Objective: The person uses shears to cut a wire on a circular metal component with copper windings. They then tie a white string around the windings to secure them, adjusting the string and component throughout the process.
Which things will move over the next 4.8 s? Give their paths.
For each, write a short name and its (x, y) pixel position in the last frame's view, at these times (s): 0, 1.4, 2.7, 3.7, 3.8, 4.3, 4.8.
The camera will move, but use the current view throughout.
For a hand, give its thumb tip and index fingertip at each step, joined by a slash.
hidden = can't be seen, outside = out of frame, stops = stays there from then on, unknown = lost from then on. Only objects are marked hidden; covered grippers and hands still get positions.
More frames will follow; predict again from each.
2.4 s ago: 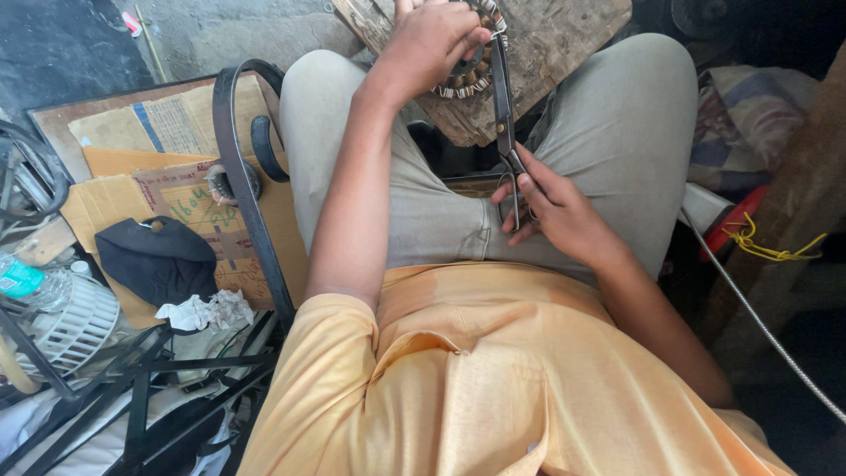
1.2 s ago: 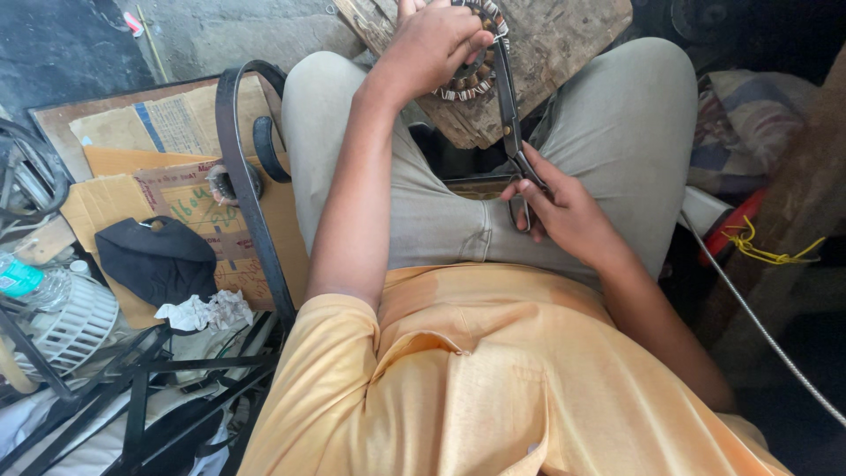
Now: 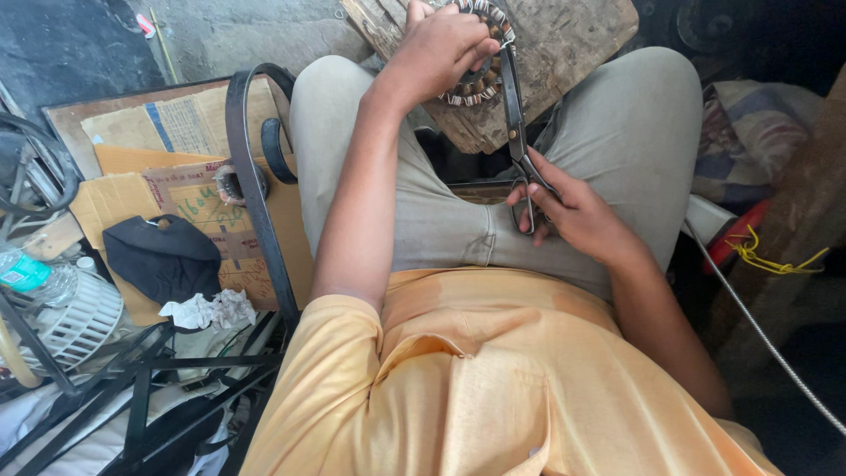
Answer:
right hand: (531, 191)/(522, 145) (545, 194)/(524, 156) (547, 163)/(514, 183) (547, 158)/(518, 183) stops

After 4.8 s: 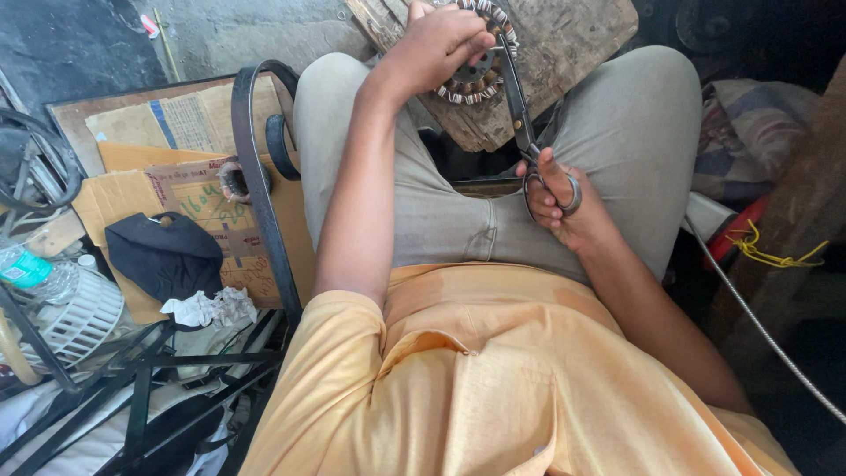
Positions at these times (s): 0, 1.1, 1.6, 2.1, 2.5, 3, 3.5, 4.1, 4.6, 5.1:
large metal shears: (522, 128) (539, 46) (530, 36) (500, 35) (488, 40) (494, 52) (330, 45) (179, 174) (206, 216) (230, 218)
white string: hidden hidden hidden (529, 46) (515, 56) (519, 74) (526, 49) (524, 56) stops
left hand: (491, 39)/(470, 58) (513, 32)/(502, 37) (511, 45)/(516, 45) (515, 42)/(517, 67) (488, 18)/(505, 57) (500, 25)/(502, 78) (360, 41)/(377, 53) (199, 161)/(207, 176) (221, 201)/(221, 207) (244, 217)/(231, 224)
right hand: (551, 151)/(519, 175) (512, 94)/(526, 60) (507, 95)/(517, 55) (476, 133)/(490, 79) (525, 78)/(529, 59) (507, 87)/(504, 90) (559, 41)/(538, 60) (548, 47)/(529, 72) stops

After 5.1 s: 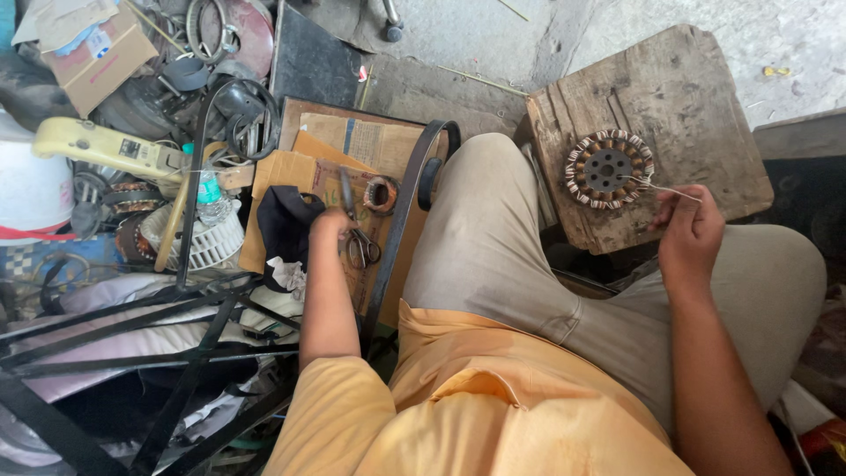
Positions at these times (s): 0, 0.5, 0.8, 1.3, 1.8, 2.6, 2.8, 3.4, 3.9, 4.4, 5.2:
white string: (664, 188) (663, 204) (633, 225) (618, 209) (646, 199) (640, 182) (626, 180) (619, 178) (620, 180) (626, 179) (628, 183)
left hand: (362, 223)/(349, 224) (609, 175)/(593, 194) (640, 148)/(648, 164) (609, 158)/(615, 163) (600, 237)/(606, 237) (631, 213)/(626, 201) (623, 201)/(615, 198) (611, 193)/(606, 196) (607, 182)/(603, 185) (607, 176)/(606, 184) (619, 192)/(617, 183)
right hand: (688, 187)/(662, 201) (686, 194)/(657, 211) (629, 213)/(629, 230) (629, 210)/(642, 218) (694, 223)/(692, 182) (639, 205)/(642, 186) (629, 205)/(629, 185) (624, 203)/(627, 188) (626, 198)/(633, 194) stops

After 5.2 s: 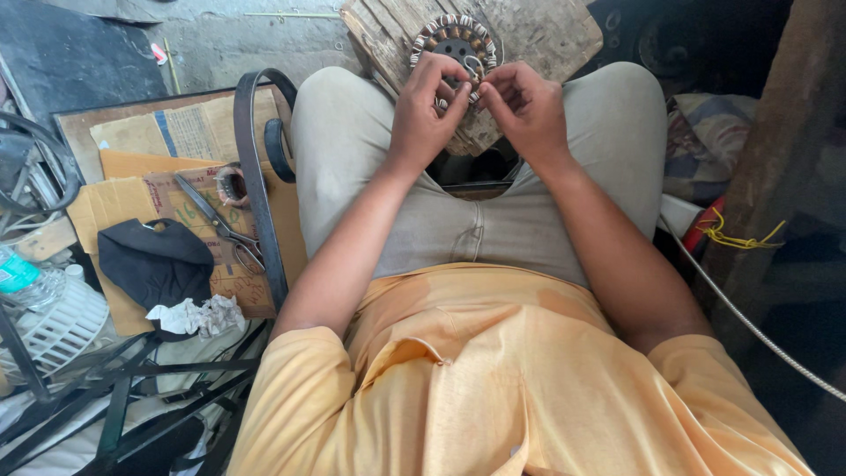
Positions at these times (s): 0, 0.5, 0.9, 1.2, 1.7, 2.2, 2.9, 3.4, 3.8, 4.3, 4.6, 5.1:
white string: (473, 71) (471, 85) (471, 88) (468, 85) (470, 83) (463, 86) (475, 82) (477, 82) (476, 84) (474, 89) (473, 93) (472, 96)
left hand: (468, 85)/(461, 77) (466, 88)/(454, 78) (467, 90)/(454, 78) (465, 93)/(450, 79) (467, 95)/(444, 77) (458, 88)/(436, 73) (474, 89)/(464, 76) (472, 88)/(459, 75) (474, 91)/(461, 78) (471, 94)/(467, 83) (469, 95)/(466, 86) (471, 96)/(462, 90)

